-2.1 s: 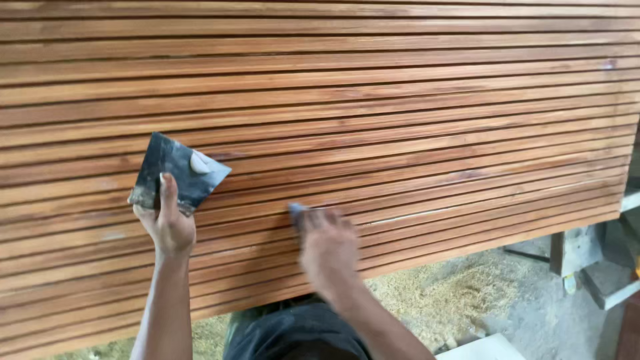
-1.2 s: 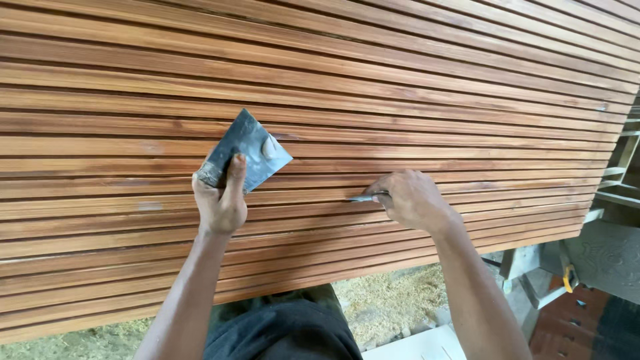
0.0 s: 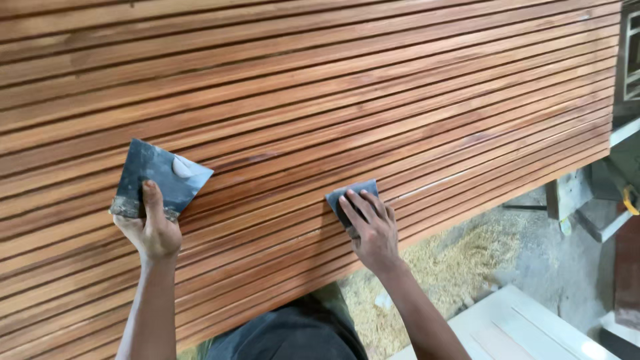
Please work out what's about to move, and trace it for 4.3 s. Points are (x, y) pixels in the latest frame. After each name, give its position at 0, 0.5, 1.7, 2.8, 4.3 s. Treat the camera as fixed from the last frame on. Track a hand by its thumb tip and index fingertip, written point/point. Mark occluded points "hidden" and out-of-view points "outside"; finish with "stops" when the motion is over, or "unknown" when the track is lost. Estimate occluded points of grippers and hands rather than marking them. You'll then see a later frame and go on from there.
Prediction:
wide metal scraper with putty blob: (160, 180) (170, 181) (240, 202) (12, 229) outside
small metal scraper: (353, 203) (339, 210) (321, 230) (308, 218) (265, 226)
left hand: (150, 184)/(161, 183) (163, 179)/(175, 188) (234, 196)/(241, 198) outside outside
right hand: (352, 231)/(343, 203) (343, 235)/(334, 207) (324, 256)/(311, 229) (314, 240)/(299, 218) (265, 250)/(249, 226)

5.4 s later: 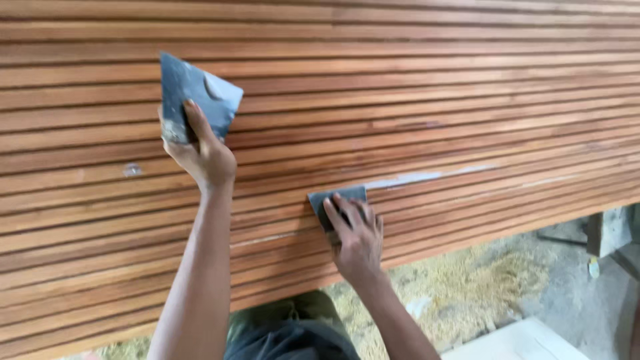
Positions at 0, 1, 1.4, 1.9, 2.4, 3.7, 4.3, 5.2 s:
wide metal scraper with putty blob: (197, 100) (214, 84) (278, 218) (281, 206) (269, 228) (268, 239) (194, 230) (188, 237)
small metal scraper: (338, 208) (308, 201) (352, 298) (411, 197) (404, 189) (315, 266) (316, 185) (334, 175)
left hand: (188, 101)/(198, 102) (203, 92)/(211, 85) (261, 213)/(266, 211) (263, 206)/(273, 201) (253, 232)/(258, 218) (253, 247)/(270, 234) (178, 226)/(191, 213) (170, 238)/(182, 229)
right hand: (332, 230)/(331, 203) (300, 233)/(295, 207) (362, 331)/(365, 304) (417, 200)/(397, 190) (417, 182)/(398, 183) (318, 297)/(302, 282) (320, 200)/(317, 176) (344, 180)/(334, 178)

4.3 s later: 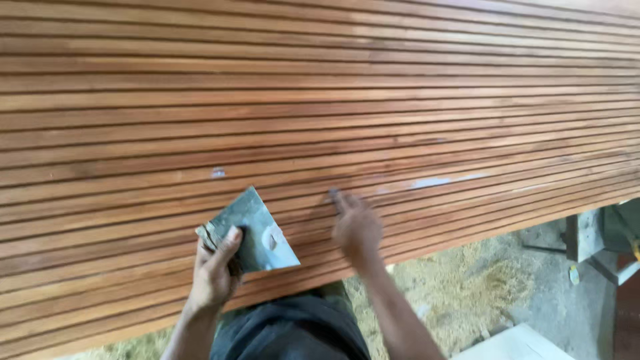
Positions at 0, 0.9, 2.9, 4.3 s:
wide metal scraper with putty blob: (249, 234) (244, 240) (284, 225) (259, 205)
small metal scraper: (337, 200) (354, 190) (426, 192) (331, 256)
left hand: (237, 230)/(246, 220) (230, 241)/(238, 233) (271, 223)/(277, 211) (253, 206)/(265, 205)
right hand: (341, 213)/(338, 192) (363, 194)/(354, 193) (434, 196)/(418, 189) (350, 269)/(314, 257)

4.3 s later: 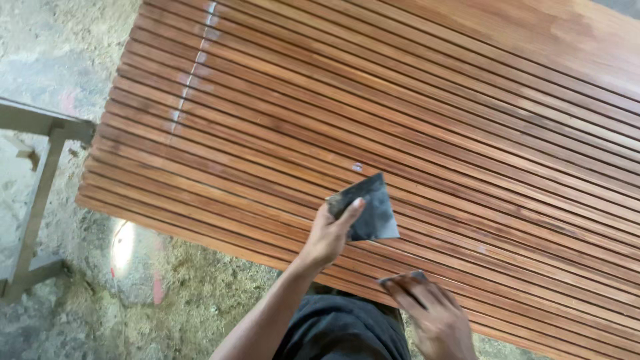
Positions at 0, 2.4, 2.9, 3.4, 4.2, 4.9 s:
wide metal scraper with putty blob: (366, 209) (235, 195) (225, 205) (175, 124) (90, 104) (109, 140)
small metal scraper: (404, 286) (271, 201) (248, 232) (260, 229) (258, 226) (266, 223)
left hand: (363, 207)/(369, 212) (225, 190)/(242, 189) (227, 195)/(243, 200) (163, 110)/(175, 114) (73, 100)/(98, 101) (93, 133)/(112, 133)
right hand: (414, 309)/(389, 278) (280, 229)/(269, 206) (227, 265)/(227, 236) (236, 239)/(252, 224) (237, 231)/(252, 216) (247, 231)/(260, 215)

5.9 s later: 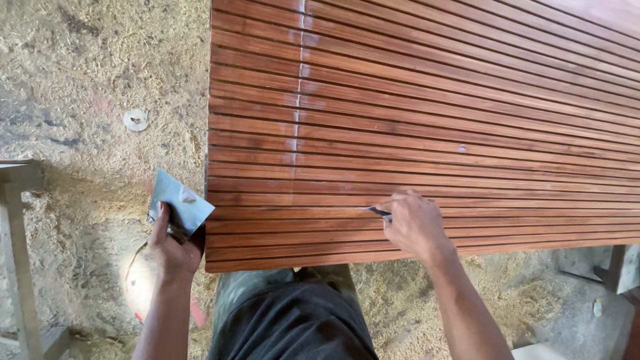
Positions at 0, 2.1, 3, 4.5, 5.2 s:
wide metal scraper with putty blob: (179, 204) (324, 202) (283, 237) (322, 210) (450, 230)
small metal scraper: (379, 212) hidden (368, 200) (405, 220) (491, 223)
left hand: (160, 206)/(174, 192) (319, 217)/(322, 213) (274, 227)/(283, 231) (308, 206)/(319, 197) (450, 217)/(435, 227)
right hand: (397, 218)/(383, 210) (319, 158)/(301, 140) (389, 202)/(367, 193) (397, 225)/(391, 200) (494, 243)/(485, 219)

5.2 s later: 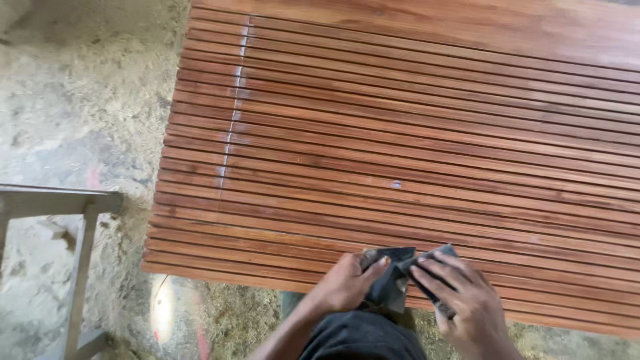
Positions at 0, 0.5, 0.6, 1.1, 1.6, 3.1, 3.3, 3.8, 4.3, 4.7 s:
wide metal scraper with putty blob: (388, 276) (413, 276) (408, 259) (545, 268) (533, 249) outside outside outside outside outside
small metal scraper: (430, 272) (442, 311) (444, 304) (636, 283) (622, 289) outside outside outside outside outside
left hand: (383, 260)/(378, 272) (417, 265)/(408, 261) (413, 262)/(398, 268) (547, 269)/(548, 268) (529, 246)/(525, 233) outside outside outside outside outside
right hand: (437, 297)/(417, 266) (450, 330)/(425, 297) (458, 343)/(432, 311) outside/(632, 294) (621, 314)/(610, 287) outside outside outside outside outside

